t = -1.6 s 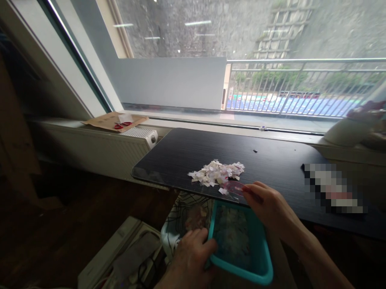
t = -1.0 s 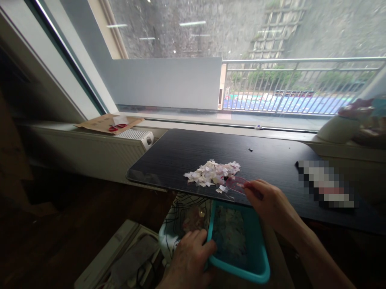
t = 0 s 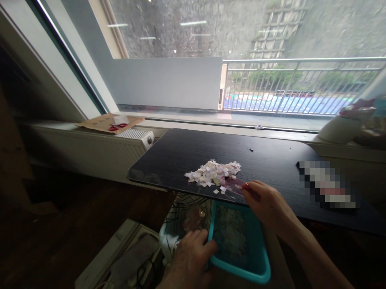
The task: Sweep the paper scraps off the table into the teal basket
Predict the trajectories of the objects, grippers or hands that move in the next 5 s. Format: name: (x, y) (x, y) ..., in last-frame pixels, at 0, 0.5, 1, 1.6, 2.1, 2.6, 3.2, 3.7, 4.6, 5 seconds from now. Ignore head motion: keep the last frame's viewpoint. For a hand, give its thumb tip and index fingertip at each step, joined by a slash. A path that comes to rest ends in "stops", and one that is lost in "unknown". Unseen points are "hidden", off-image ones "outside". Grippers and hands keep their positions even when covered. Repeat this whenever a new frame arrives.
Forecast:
teal plastic basket: (238, 242) (230, 238) (217, 233) (264, 249) (270, 255) (273, 256) (267, 253) (265, 252) (259, 249) (233, 243)
pink translucent protractor: (236, 186) (232, 187) (227, 193) (238, 186) (237, 193) (232, 187) (234, 191) (232, 196) (230, 194) (233, 186)
left hand: (208, 264)/(212, 257) (201, 259)/(203, 257) (191, 258)/(192, 255) (235, 278)/(230, 261) (244, 281)/(238, 263) (249, 285)/(239, 265) (245, 277)/(235, 260) (242, 278)/(234, 260) (233, 270)/(227, 256) (201, 266)/(203, 261)
right hand: (244, 190)/(240, 194) (243, 193)/(241, 199) (237, 195)/(238, 205) (252, 192)/(247, 193) (249, 198)/(243, 199) (246, 194)/(240, 194) (248, 198)/(242, 198) (247, 202)/(242, 205) (243, 198)/(239, 203) (244, 190)/(239, 192)

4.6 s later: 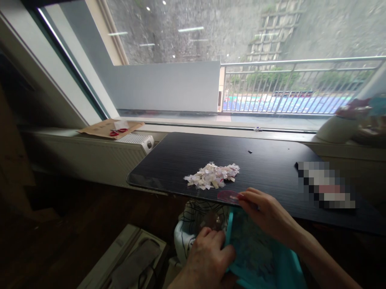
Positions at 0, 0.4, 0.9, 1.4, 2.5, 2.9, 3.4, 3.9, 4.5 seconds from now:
teal plastic basket: (261, 252) (234, 247) (236, 248) (237, 249) (237, 248) stops
pink translucent protractor: (229, 197) (232, 188) (237, 190) (242, 190) (255, 180) (262, 183) (262, 183) (262, 183) hidden
left hand: (235, 275)/(229, 260) (202, 271)/(204, 265) (205, 272)/(208, 266) (206, 272)/(210, 267) (211, 272)/(211, 267) (205, 273)/(210, 267) (206, 273)/(210, 267) stops
right hand: (242, 200)/(239, 205) (244, 193)/(239, 195) (248, 195)/(244, 197) (251, 196)/(248, 199) (264, 184)/(264, 176) (228, 197)/(225, 192) (229, 196)/(226, 194) (232, 189)/(232, 190) (239, 179)/(235, 179)

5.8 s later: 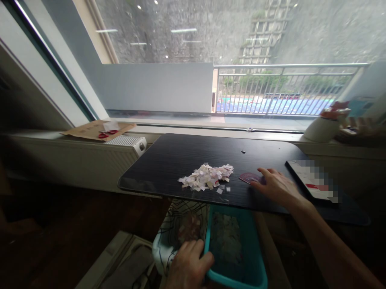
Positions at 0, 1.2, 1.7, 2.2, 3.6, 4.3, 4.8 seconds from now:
teal plastic basket: (235, 246) (226, 234) (225, 233) (225, 233) (252, 250) stops
pink translucent protractor: (250, 178) (259, 173) (231, 182) (229, 185) (234, 189) (230, 187) (230, 191)
left hand: (203, 275)/(207, 269) (212, 254)/(205, 247) (205, 257)/(204, 249) (205, 257)/(204, 250) (232, 278)/(225, 260) (232, 278)/(225, 262) (233, 281)/(226, 262)
right hand: (251, 180)/(255, 171) (261, 178)/(262, 174) (241, 184)/(240, 179) (239, 187)/(236, 183) (246, 189)/(243, 185) (240, 189)/(238, 186) (242, 193)/(238, 189)

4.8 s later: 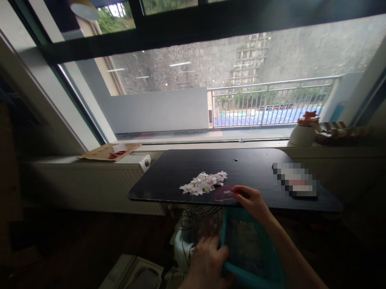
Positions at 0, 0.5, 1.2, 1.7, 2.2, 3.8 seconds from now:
teal plastic basket: (250, 249) (229, 246) (203, 231) (204, 229) (204, 230) (183, 233)
pink translucent protractor: (224, 193) (233, 185) (239, 181) stops
left hand: (233, 278)/(226, 261) (204, 272)/(199, 266) (184, 250)/(185, 250) (188, 247)/(188, 247) (187, 247)/(187, 247) (170, 255)/(166, 258)
right hand: (234, 194)/(231, 192) (240, 181)/(239, 176) (266, 285)/(249, 282) outside unknown

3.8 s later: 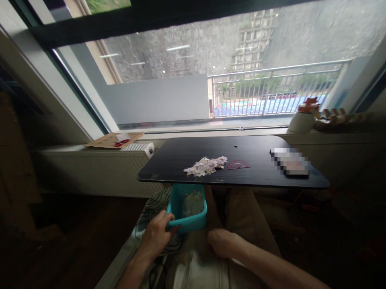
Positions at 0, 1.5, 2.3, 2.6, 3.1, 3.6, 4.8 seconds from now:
teal plastic basket: (188, 207) (230, 213) (227, 210) (227, 211) (233, 213) stops
pink translucent protractor: (238, 165) (235, 162) (216, 169) (216, 169) (214, 170) (212, 170) (203, 172)
left hand: (178, 223)/(174, 225) (212, 229)/(212, 226) (211, 229)/(208, 224) (212, 230)/(210, 225) (219, 235)/(216, 226) stops

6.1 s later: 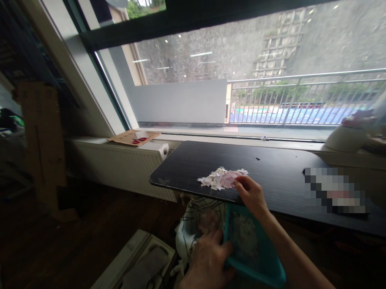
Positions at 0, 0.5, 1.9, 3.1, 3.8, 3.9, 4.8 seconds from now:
teal plastic basket: (251, 244) (250, 243) (236, 234) (233, 234) (236, 236) (237, 236) (250, 246)
pink translucent protractor: (229, 181) (228, 183) (240, 192) (241, 179) (242, 187) (244, 186) (237, 188)
left hand: (233, 269)/(229, 257) (231, 266)/(229, 255) (214, 255)/(213, 251) (212, 254)/(212, 252) (214, 256)/(214, 253) (214, 256)/(214, 253) (228, 269)/(226, 260)
right hand: (236, 182)/(234, 182) (236, 186)/(233, 185) (250, 196)/(248, 196) (250, 184)/(245, 183) (252, 190)/(247, 189) (252, 190)/(248, 189) (246, 193)/(241, 192)

